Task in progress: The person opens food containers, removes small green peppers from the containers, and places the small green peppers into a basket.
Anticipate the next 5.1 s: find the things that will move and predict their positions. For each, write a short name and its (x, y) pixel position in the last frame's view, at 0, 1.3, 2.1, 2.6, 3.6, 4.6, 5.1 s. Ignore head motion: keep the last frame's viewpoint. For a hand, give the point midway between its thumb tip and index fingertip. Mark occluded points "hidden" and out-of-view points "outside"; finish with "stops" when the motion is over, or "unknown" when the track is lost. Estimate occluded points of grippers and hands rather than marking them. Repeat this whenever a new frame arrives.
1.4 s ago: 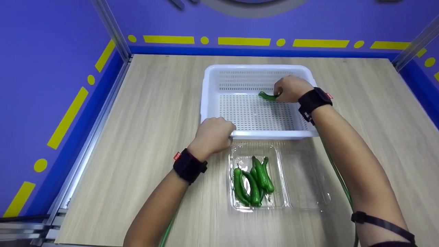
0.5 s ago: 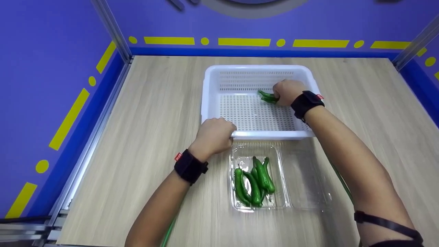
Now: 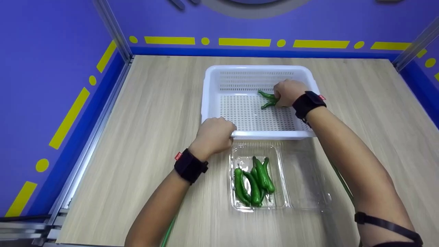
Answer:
right hand: (281, 105) (268, 99) (260, 155) (253, 172) (254, 184) (263, 180) (260, 178)

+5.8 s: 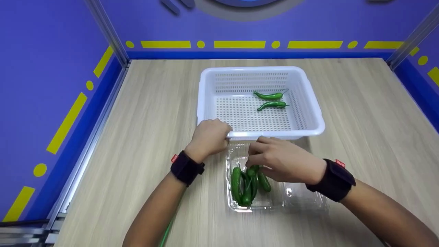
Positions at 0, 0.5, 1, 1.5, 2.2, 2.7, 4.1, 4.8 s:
small green pepper: (252, 170) (254, 160) (264, 135) (271, 118) (282, 101) (284, 102) (278, 95) (270, 106)
right hand: (256, 170) (255, 161) (266, 138) (273, 121) (285, 104) (288, 104) (277, 101) (276, 111)

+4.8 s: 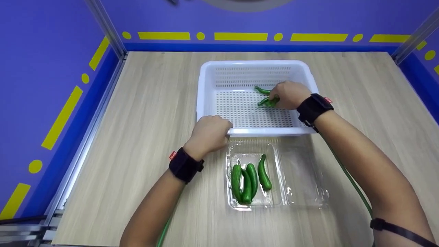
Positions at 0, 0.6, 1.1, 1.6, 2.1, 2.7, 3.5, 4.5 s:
right hand: (278, 107) (276, 104) (280, 104) (275, 100) (279, 91) (282, 87) (289, 98) (273, 136)

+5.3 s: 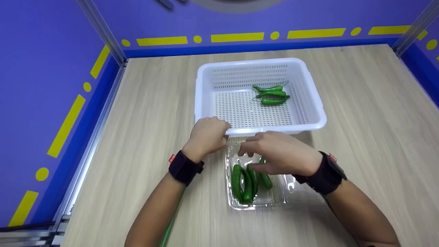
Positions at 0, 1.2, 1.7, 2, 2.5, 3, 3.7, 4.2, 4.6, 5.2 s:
long green pepper: (236, 182) (239, 181) (245, 185) (244, 182) (242, 178) (242, 173) (251, 144) (259, 127) (264, 115) (275, 100)
right hand: (249, 166) (252, 171) (254, 172) (253, 173) (254, 177) (255, 170) (266, 146) (275, 129) (280, 119) (288, 103)

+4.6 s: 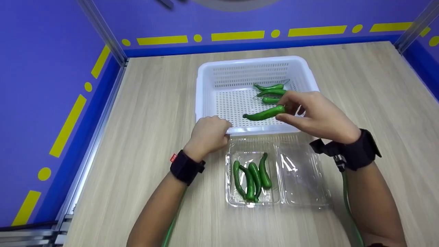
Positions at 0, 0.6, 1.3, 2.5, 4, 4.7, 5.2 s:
long green pepper: (265, 114) (276, 98) (280, 102) (273, 102) stops
right hand: (281, 117) (290, 101) (294, 105) (289, 102) (288, 108) (287, 106) (283, 100)

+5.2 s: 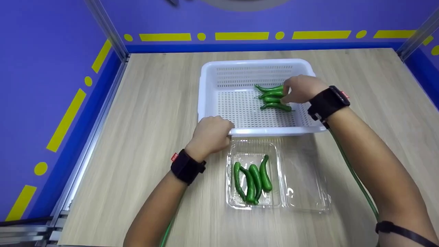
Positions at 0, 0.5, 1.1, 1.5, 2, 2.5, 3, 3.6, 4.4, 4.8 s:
right hand: (286, 102) (284, 97) (283, 96) (282, 103) (277, 115) (265, 144) (255, 164) (249, 172) (255, 172) (255, 171)

